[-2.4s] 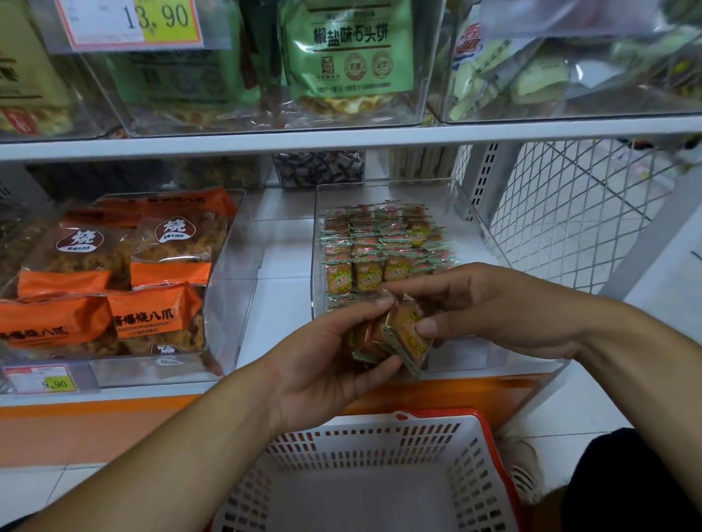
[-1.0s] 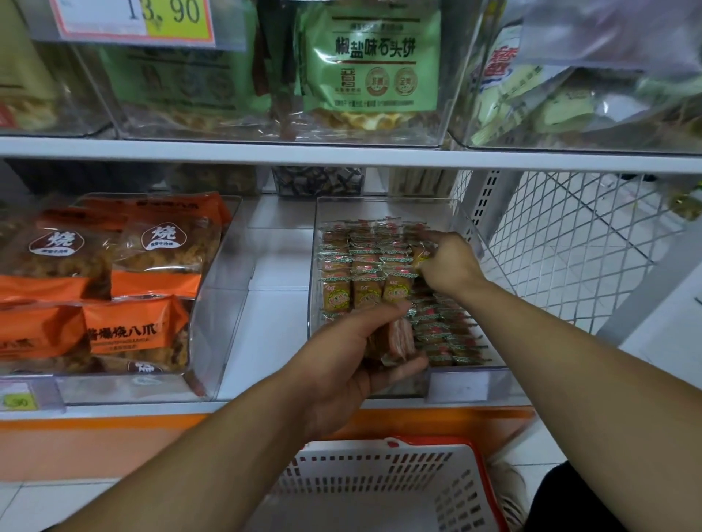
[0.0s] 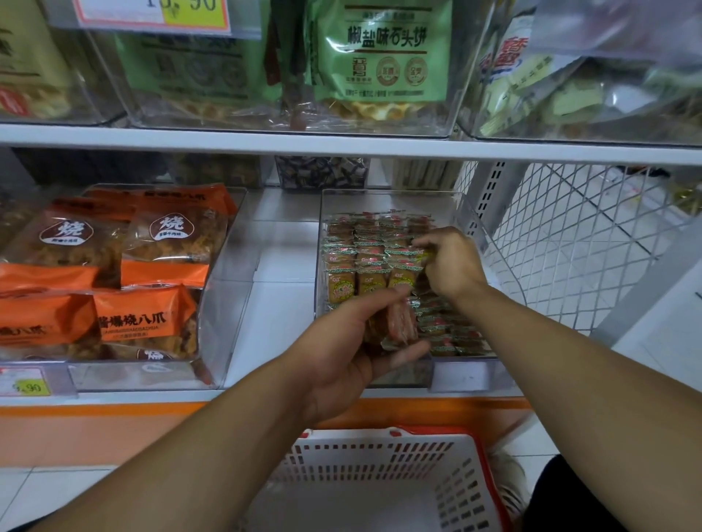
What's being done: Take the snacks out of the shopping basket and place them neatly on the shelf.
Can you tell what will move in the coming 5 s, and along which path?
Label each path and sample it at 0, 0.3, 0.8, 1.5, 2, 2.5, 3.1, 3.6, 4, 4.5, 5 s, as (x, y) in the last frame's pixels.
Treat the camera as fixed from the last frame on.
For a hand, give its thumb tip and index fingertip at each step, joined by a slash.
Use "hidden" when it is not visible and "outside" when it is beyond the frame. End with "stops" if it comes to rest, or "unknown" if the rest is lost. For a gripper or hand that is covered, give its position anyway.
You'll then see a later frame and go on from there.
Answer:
small yellow-label wrapped snack: (401, 321) (392, 311) (386, 301) (402, 293) (395, 347) (402, 283) (428, 253) (417, 278) (423, 273) (431, 270) (429, 274)
small yellow-label wrapped snack: hidden hidden hidden hidden hidden hidden (388, 289) (380, 280) (377, 288) (369, 293) (361, 298)
small yellow-label wrapped snack: (377, 328) (369, 316) (363, 313) (361, 306) (362, 352) (363, 319) (336, 289) (336, 282) (338, 292) (370, 299) (370, 321)
left hand: (413, 295)/(424, 300) (401, 277)/(411, 287) (375, 257)/(412, 273) (379, 276)/(381, 265) (408, 305)/(407, 316) (390, 292)/(391, 278) (378, 301)/(371, 254) (380, 294)/(369, 251) (388, 304)/(365, 259) (415, 312)/(393, 278) (399, 300)/(381, 280)
right hand: (434, 260)/(416, 240) (420, 223)/(412, 216) (408, 315)/(395, 284) (407, 300)/(385, 290) (400, 364)/(377, 325) (410, 313)/(407, 274) (439, 270)/(429, 229) (433, 285)/(410, 262) (430, 279)/(432, 247) (438, 277)/(434, 237) (436, 275)/(426, 241)

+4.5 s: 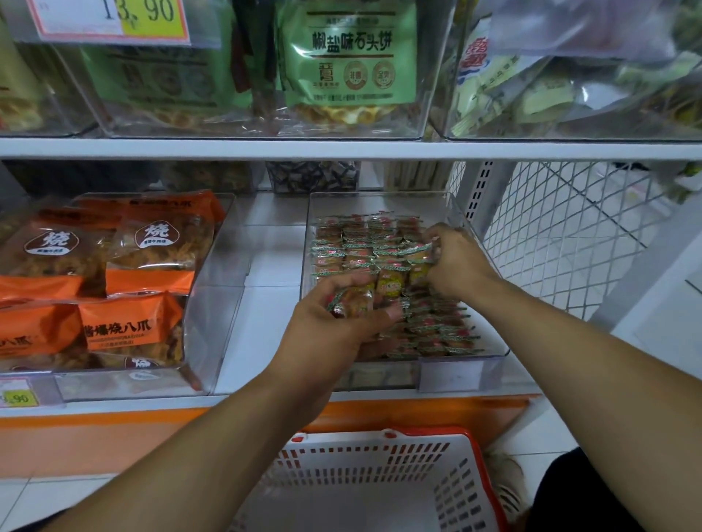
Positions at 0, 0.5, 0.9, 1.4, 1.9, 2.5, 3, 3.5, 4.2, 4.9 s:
small yellow-label wrapped snack: (350, 296) (343, 300) (338, 304) (389, 283) (421, 281) (415, 291) hidden hidden hidden hidden
small yellow-label wrapped snack: (353, 302) (354, 323) (355, 296) (352, 317) (358, 330) (354, 302) (368, 294) (425, 284) stops
left hand: (398, 313)/(377, 279) (382, 302)/(366, 282) (327, 252)/(365, 273) (361, 290)/(396, 294) (370, 333)/(371, 326) (334, 271)/(377, 290) (385, 325)/(361, 243) (394, 301)/(404, 251) (378, 270)/(377, 280) (384, 282)/(389, 266)
right hand: (427, 277)/(422, 238) (425, 275)/(414, 242) (432, 271)/(417, 231) (377, 291)/(394, 268) (439, 283)/(432, 265) (384, 256)/(396, 259) (376, 307)/(373, 286) (446, 282)/(428, 265) (425, 284)/(421, 264) (440, 291)/(424, 269)

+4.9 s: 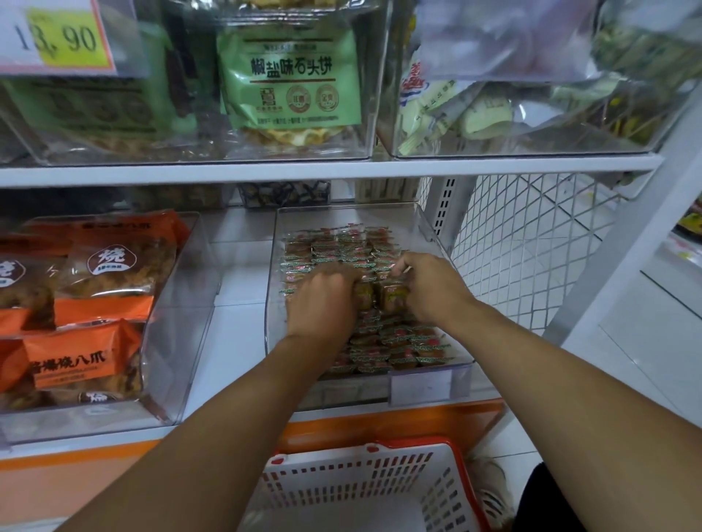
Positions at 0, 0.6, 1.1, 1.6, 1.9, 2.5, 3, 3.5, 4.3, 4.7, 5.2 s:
small yellow-label wrapped snack: (393, 296) (362, 299) (344, 301) (360, 299) (359, 300) (358, 303) (358, 303) (360, 302) (363, 303) (368, 300) (368, 300)
left hand: (353, 296)/(358, 279) (363, 348)/(331, 325) (367, 341)/(329, 312) (376, 343)/(330, 321) (376, 344)/(333, 334) (375, 341)/(335, 330) (374, 343)/(336, 311) (383, 349)/(356, 313) (372, 344)/(360, 309) (354, 304)/(359, 265) (360, 298)/(361, 251)
right hand: (409, 301)/(393, 280) (365, 310)/(364, 289) (351, 312)/(346, 293) (364, 308)/(367, 287) (362, 297)/(369, 294) (374, 305)/(361, 288) (409, 285)/(394, 268) (363, 307)/(360, 285) (366, 296)/(371, 293) (396, 294)/(393, 273) (413, 292)/(391, 258)

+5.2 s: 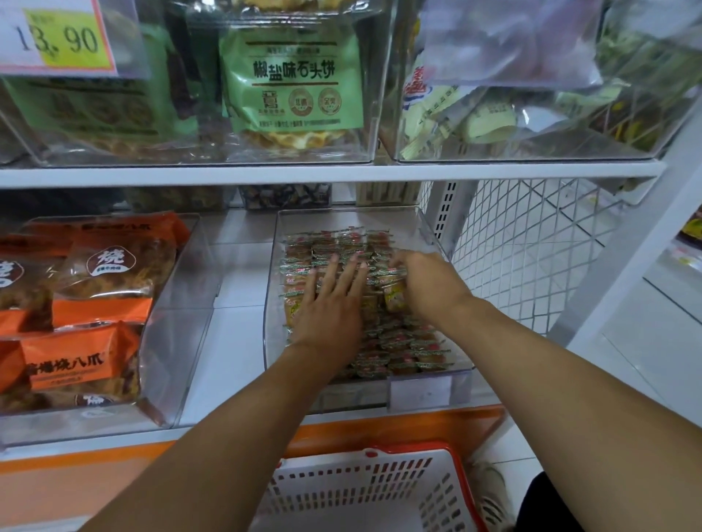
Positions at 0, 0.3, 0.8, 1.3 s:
right hand: (413, 296)/(391, 261) (401, 299)/(390, 267) (406, 304)/(393, 256) (413, 299)/(406, 248)

